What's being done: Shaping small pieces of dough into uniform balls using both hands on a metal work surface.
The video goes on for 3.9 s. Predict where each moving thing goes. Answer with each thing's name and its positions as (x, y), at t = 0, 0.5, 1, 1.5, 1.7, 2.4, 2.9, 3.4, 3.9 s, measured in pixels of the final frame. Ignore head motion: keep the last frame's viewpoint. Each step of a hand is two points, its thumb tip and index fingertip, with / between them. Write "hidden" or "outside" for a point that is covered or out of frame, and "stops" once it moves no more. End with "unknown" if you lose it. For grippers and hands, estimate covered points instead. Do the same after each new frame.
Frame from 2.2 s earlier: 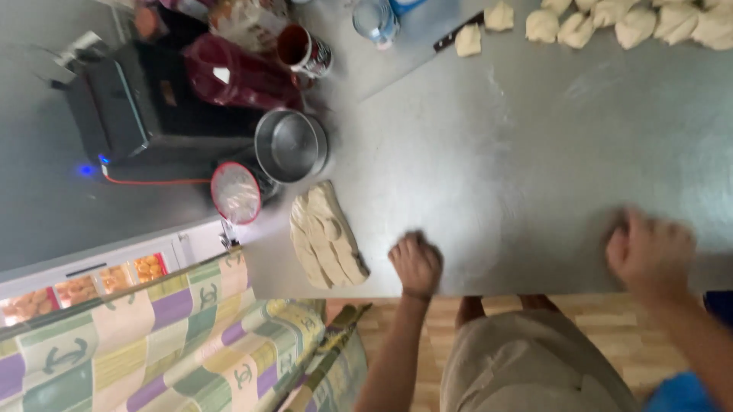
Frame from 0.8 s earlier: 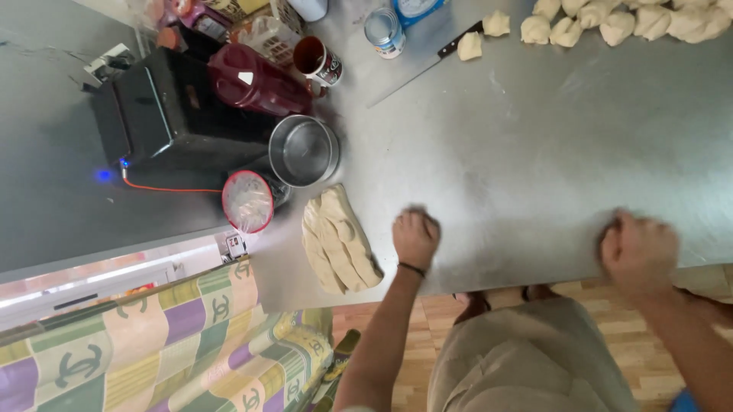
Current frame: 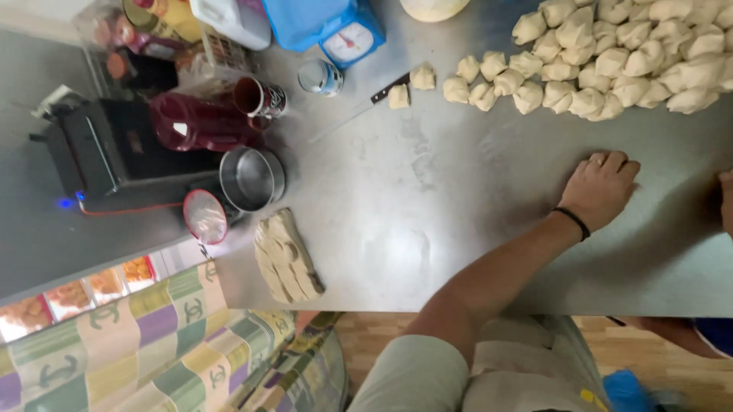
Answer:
small dough ball: (528, 97) (504, 120) (360, 222) (357, 238) (383, 206) (360, 280) (361, 267) (350, 258) (341, 246)
small dough ball: hidden (579, 105) (503, 219) (522, 261) (487, 201) (517, 296) (521, 289) (522, 292) (524, 296)
left hand: (641, 195)/(631, 173) (506, 135)/(499, 124) (362, 217)/(356, 207) (360, 241)/(356, 237) (385, 214)/(383, 208) (366, 268)/(363, 260) (360, 259)/(358, 249) (352, 251)/(350, 245) (342, 245)/(342, 241)

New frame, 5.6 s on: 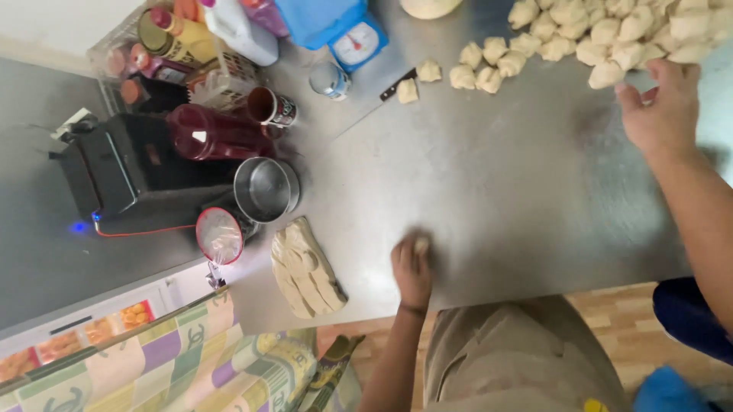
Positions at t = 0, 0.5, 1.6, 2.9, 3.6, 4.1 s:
small dough ball: (419, 246) (379, 281) (400, 227) (389, 227) (380, 208) (642, 155)
small dough ball: (686, 55) (592, 184) (510, 199) (528, 208) (554, 197) outside
left hand: (426, 245)/(420, 231) (388, 285)/(378, 267) (411, 219)/(406, 217) (400, 218)/(396, 210) (387, 199)/(384, 194) (647, 170)/(646, 153)
right hand: (628, 77)/(651, 63) (599, 177)/(616, 185) (496, 187)/(499, 180) (520, 201)/(519, 178) (542, 185)/(547, 184) (718, 135)/outside

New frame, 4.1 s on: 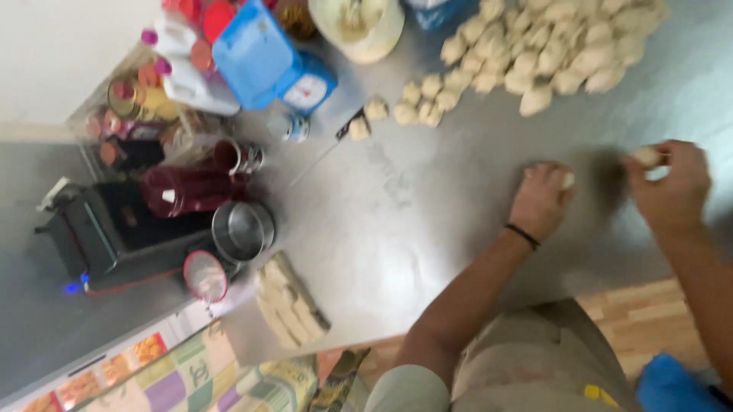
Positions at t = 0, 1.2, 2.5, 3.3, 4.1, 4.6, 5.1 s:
small dough ball: hidden (359, 244) (351, 238) (366, 250) (514, 168) hidden hidden
small dough ball: (535, 100) (460, 192) (484, 194) (492, 218) (568, 180) hidden hidden
small dough ball: (429, 113) (429, 113) (429, 113) (429, 113) (429, 113) (420, 114) (337, 302)
small dough ball: hidden hidden hidden hidden (512, 88) (506, 100) (514, 252)
left hand: (572, 190)/(570, 174) (357, 243)/(356, 239) (349, 235)/(345, 230) (367, 246)/(363, 246) (524, 170)/(519, 154) (432, 122)/(428, 109) (347, 295)/(337, 284)
right hand: (627, 156)/(657, 149) (434, 191)/(440, 190) (466, 197)/(465, 184) (473, 220)/(471, 210) (561, 190)/(563, 177) (495, 119)/(485, 102) (504, 255)/(513, 248)

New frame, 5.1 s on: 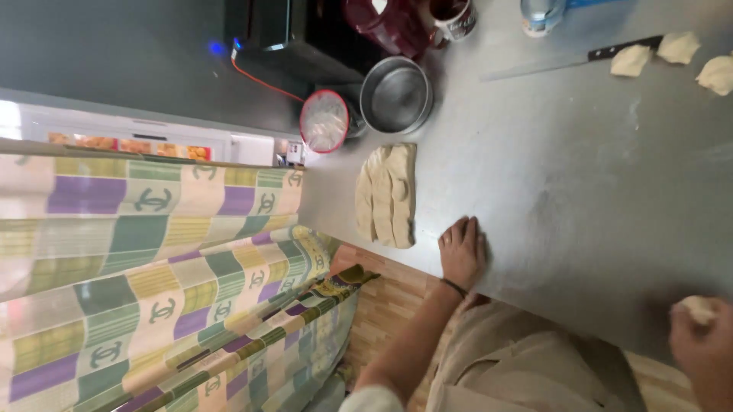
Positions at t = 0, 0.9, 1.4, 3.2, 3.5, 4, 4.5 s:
small dough ball: (465, 237) (503, 220) (498, 239) (471, 237) (458, 185) (711, 289) outside
small dough ball: (699, 310) (647, 259) (655, 283) (661, 306) (726, 290) outside outside
left hand: (482, 236)/(474, 218) (511, 213)/(510, 211) (512, 223)/(511, 213) (485, 240)/(484, 228) (462, 188)/(465, 188) (708, 300)/(719, 287) outside
right hand: (679, 306)/(696, 305) (636, 241)/(642, 236) (653, 259)/(658, 253) (653, 288)/(659, 297) (714, 281)/(715, 284) outside outside

